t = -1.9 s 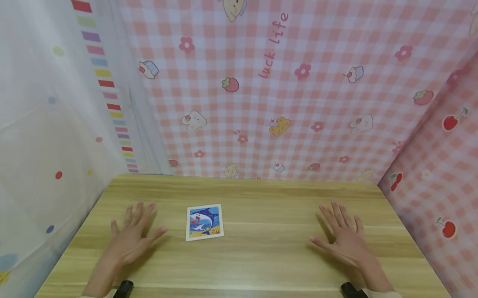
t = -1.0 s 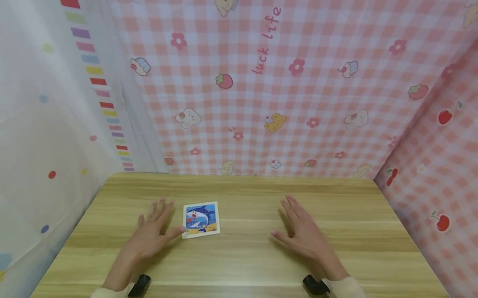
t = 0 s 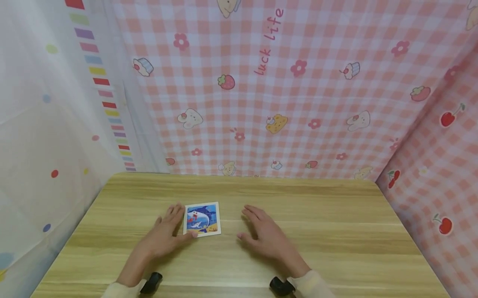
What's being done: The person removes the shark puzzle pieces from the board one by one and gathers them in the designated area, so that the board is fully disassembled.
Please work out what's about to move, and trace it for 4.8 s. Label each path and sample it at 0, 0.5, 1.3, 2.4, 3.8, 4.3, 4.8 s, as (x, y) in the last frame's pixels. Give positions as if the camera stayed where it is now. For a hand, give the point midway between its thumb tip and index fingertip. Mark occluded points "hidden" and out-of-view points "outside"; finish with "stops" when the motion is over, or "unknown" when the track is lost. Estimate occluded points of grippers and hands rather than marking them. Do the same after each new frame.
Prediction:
shark puzzle board: (202, 220) (202, 220) (202, 219) (206, 222) (230, 227) (244, 230) (252, 233)
left hand: (191, 216) (193, 216) (194, 218) (197, 220) (222, 225) (234, 228) (241, 230)
right hand: (240, 218) (220, 222) (215, 221) (219, 222) (243, 230) (256, 233) (263, 236)

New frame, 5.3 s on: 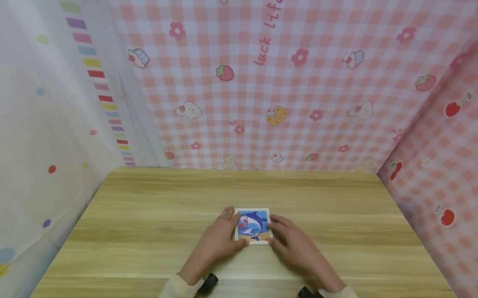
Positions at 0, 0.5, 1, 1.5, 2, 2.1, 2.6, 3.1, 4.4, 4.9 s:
light blue corner puzzle piece: (262, 215) (262, 215) (262, 215) (262, 215) (262, 215) (262, 215) (264, 215) (271, 213) (300, 212) (301, 212)
left hand: (244, 223) (255, 229) stops
right hand: (266, 228) (263, 214) (264, 213) (264, 212) (264, 212) (265, 212) (264, 211) (271, 208) (299, 204) (300, 206)

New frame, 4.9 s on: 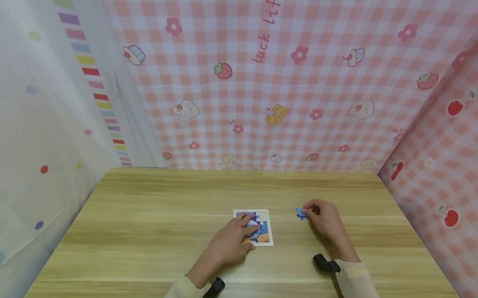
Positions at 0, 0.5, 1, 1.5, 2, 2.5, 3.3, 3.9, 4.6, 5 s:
dark blue and white puzzle piece: (253, 215) (253, 215) (253, 215) (253, 215) (253, 215) (253, 215) (253, 215) (252, 216) (255, 213) (264, 211)
right hand: (300, 207) (297, 205) (290, 206) (276, 209) (264, 213) (256, 214) (254, 214) (252, 212) (256, 210) (268, 208)

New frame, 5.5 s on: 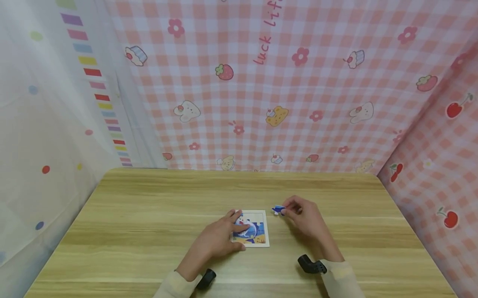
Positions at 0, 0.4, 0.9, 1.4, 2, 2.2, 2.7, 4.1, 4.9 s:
dark blue and white puzzle piece: (278, 209) (285, 211) (287, 213) (287, 213) (285, 215) hidden hidden (289, 214) (289, 214)
shark nose corner puzzle piece: (242, 218) (242, 218) (242, 218) (242, 218) (242, 218) (242, 218) (242, 218) (242, 218) (227, 220)
right hand: (280, 207) (288, 207) (289, 208) (288, 209) (283, 208) (278, 208) (258, 211) (233, 218) (232, 216)

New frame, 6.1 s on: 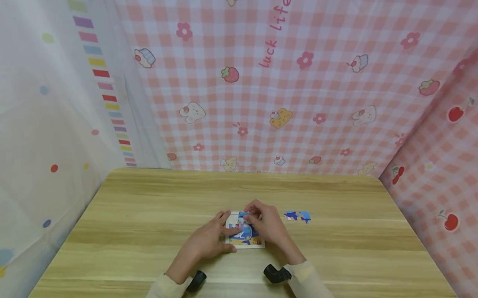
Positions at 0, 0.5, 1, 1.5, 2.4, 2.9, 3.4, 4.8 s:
shark nose corner puzzle piece: (243, 216) (257, 215) (271, 213) (275, 213) (277, 214) (277, 213) hidden hidden
right hand: (243, 212) (258, 210) (270, 207) (275, 210) (277, 211) (274, 209) (266, 213) (256, 223)

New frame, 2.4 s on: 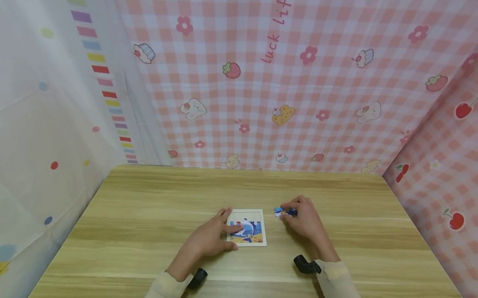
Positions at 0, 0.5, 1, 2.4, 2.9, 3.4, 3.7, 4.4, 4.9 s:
blue shark fin edge puzzle piece: (257, 228) (257, 228) (257, 228) (257, 227) (259, 224) (268, 223) (275, 223) (301, 224) (310, 228)
right hand: (279, 208) (276, 207) (268, 210) (258, 221) (260, 219) (269, 217) (277, 217) (302, 219) (309, 222)

